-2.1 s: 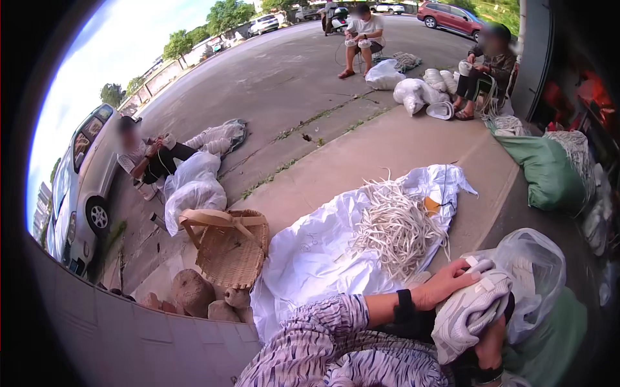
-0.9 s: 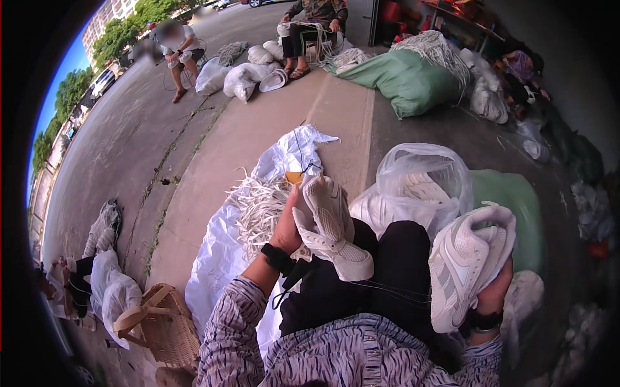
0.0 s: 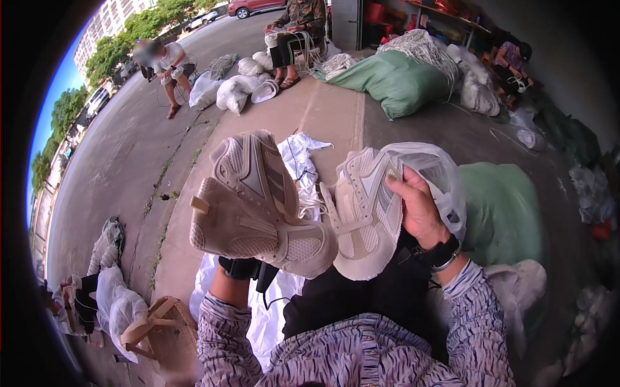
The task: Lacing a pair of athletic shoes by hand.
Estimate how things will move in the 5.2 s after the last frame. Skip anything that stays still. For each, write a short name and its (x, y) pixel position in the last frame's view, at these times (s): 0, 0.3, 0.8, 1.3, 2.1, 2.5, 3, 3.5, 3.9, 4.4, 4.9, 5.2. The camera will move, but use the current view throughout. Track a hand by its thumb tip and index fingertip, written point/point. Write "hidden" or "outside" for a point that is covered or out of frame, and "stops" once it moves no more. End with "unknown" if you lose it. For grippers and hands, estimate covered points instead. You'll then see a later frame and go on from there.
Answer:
beige athletic shoe upper: (262, 208) (223, 197) (291, 232) (318, 223) (355, 247) (336, 266) (348, 264) (358, 262) stops
beige athletic shoe upper: (366, 213) (346, 235) hidden hidden (310, 274) stops
left hand: (218, 203)/(249, 189) (148, 196)/(191, 155) (227, 197)/(273, 178) (271, 183)/(315, 179) (343, 186)/(343, 202) (339, 208)/(339, 216) (347, 245)/(345, 229) (361, 275)/(338, 221) (349, 283)/(347, 234) (351, 304)/(353, 261) (337, 323)/(351, 287) (342, 325)/(355, 292)
right hand: (389, 178)/(381, 163) (355, 210)/(345, 198) (326, 265)/(323, 251) (365, 240)/(344, 238) (378, 232)/(365, 235) (383, 246)/(387, 216) (360, 245)/(370, 235) (359, 232)/(367, 218) (373, 247)/(374, 234) (377, 247)/(378, 233) (361, 236)/(372, 235) (365, 237)/(371, 239)

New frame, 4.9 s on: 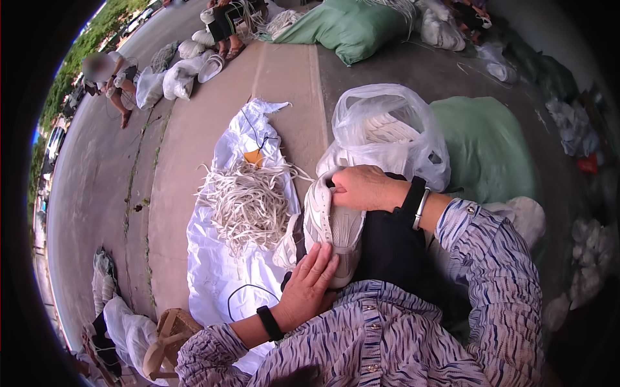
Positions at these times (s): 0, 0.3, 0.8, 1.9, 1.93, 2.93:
bundle of white shoelaces: (246, 205) (246, 205) (246, 205) (250, 213) (247, 215) (91, 202)
left hand: (332, 297)/(336, 256) (337, 297)/(342, 261) (282, 231)/(255, 213) (250, 233)/(254, 233) (245, 238)/(250, 238) unknown
right hand: (333, 197)/(346, 193) (338, 198)/(347, 197) (395, 217)/(385, 183) (395, 206)/(389, 185) (395, 207)/(388, 185) (390, 200)/(384, 176)

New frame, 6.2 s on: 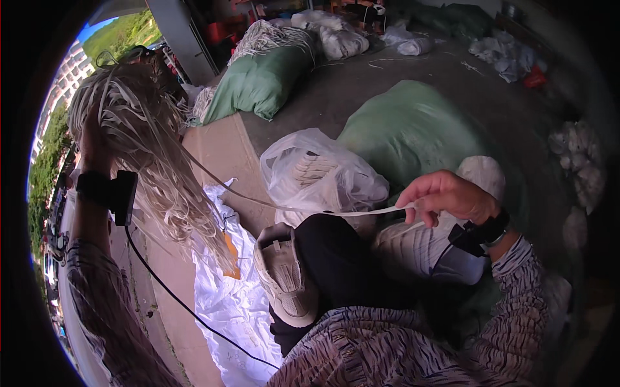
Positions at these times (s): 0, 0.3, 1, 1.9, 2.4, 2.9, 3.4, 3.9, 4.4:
bundle of white shoelaces: (150, 145) (283, 67) (408, 146) stops
single flat white shoelace: (315, 212) (365, 243) (372, 222) (323, 289) (378, 274) (358, 264) (334, 251) hidden hidden
left hand: (98, 95)/(115, 73) outside (353, 309)/(353, 244) (200, 334)/(207, 333) (286, 329)/(292, 329) (320, 306)/(319, 309) (285, 297)/(293, 307) (271, 269)/(260, 253) (283, 264)/(262, 233)
right hand: (423, 204)/(406, 205) (405, 275)/(391, 272) (368, 325)/(335, 295) (529, 135)/(509, 117) (518, 148)/(514, 143) (328, 302)/(322, 298) (396, 201)/(393, 202) (306, 261)/(307, 264) (288, 254)/(289, 252)

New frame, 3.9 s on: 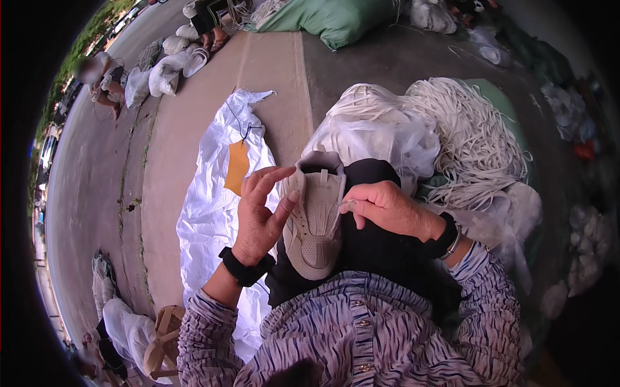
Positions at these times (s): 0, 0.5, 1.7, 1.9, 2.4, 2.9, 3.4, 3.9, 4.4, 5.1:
beige athletic shoe upper: (316, 215) (314, 221) (329, 215) (323, 217) (324, 215) (323, 213) (324, 214) (323, 216) (324, 214) (319, 205)
single flat white shoelace: hidden hidden hidden hidden (405, 233) (404, 231) (403, 233) (408, 240) (408, 241) (397, 244)
left hand: (304, 201)/(294, 179) (313, 200)/(299, 158) (330, 236)/(313, 187) (316, 234)/(309, 188) (316, 231)/(306, 184) (317, 227)/(306, 183) (316, 226)/(308, 184) (316, 233)/(302, 187) (312, 231)/(302, 189) (304, 243)/(314, 230)
right hand: (349, 207)/(346, 210) (328, 191)/(328, 189) (348, 170)/(340, 171) (365, 207)/(356, 204) (348, 230)/(348, 227) (342, 224)/(345, 224) (341, 225)/(343, 224) (346, 231)/(349, 228) (342, 228)/(344, 231) (333, 245)/(334, 238)

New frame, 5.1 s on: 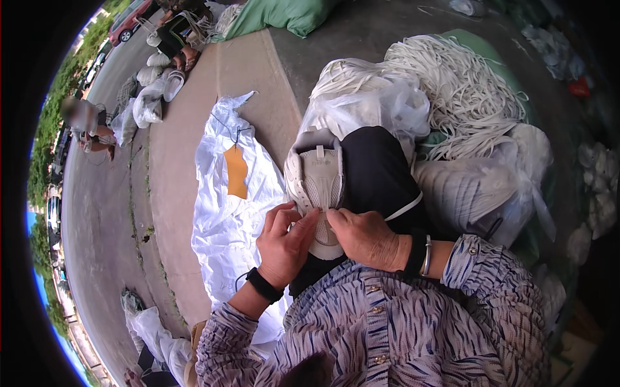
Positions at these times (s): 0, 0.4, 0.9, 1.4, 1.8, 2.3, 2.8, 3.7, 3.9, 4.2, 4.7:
beige athletic shoe upper: (316, 186) (317, 183) (315, 197) (315, 196) (310, 200) (310, 196) stops
single flat white shoelace: (404, 209) (407, 207) (344, 209) (316, 213) (316, 214) (328, 212) (338, 214) (330, 209) (339, 209) (333, 212) (346, 215)
left hand: (309, 228)/(315, 212) (316, 219)/(317, 211) (269, 223)/(268, 224) (159, 202)/(166, 200) (251, 187)/(252, 178) (295, 181)/(284, 155) (302, 182)/(286, 160) (158, 228)/(159, 220) (268, 190)/(264, 181) (332, 141)/(329, 136) (77, 303)/(77, 298)
right hand: (339, 224)/(339, 216) (347, 231)/(342, 221) (351, 181)/(338, 159) (347, 168)/(337, 149) (330, 174)/(310, 168) (333, 175)/(310, 164) (349, 165)/(343, 156) (559, 132)/(554, 141) (607, 144)/(599, 120) (619, 175)/(615, 160) (571, 162)/(570, 155)

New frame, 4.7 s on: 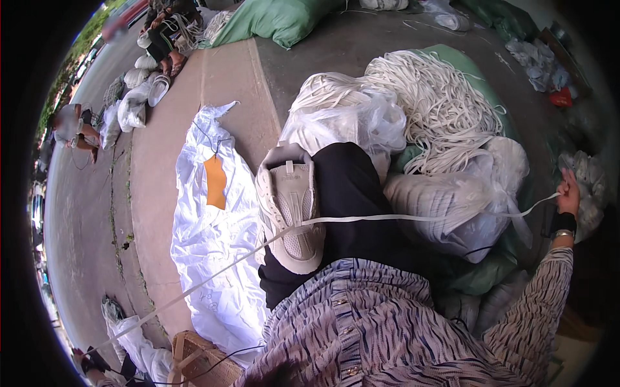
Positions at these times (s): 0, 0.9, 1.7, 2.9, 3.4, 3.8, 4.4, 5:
beige athletic shoe upper: (290, 208) (297, 184) (306, 191) (294, 210) (301, 213) (306, 203) (298, 207) (298, 201)
single flat white shoelace: (305, 223) (322, 236) hidden hidden hidden (299, 216) (321, 220) (361, 199)
left hand: (81, 289)/(81, 284) (315, 213)/(310, 213) (337, 225)/(326, 215) (302, 208)/(305, 201) (307, 207)/(306, 203) (297, 185)/(298, 189) (282, 191)/(293, 193) (282, 226)/(282, 225)
right hand: (567, 173)/(567, 166) (327, 224)/(330, 223) (336, 223)/(337, 227) (315, 225)/(314, 219) (307, 217)/(299, 218) (316, 213)/(320, 215) (502, 110)/(493, 118) (327, 247)/(335, 250)

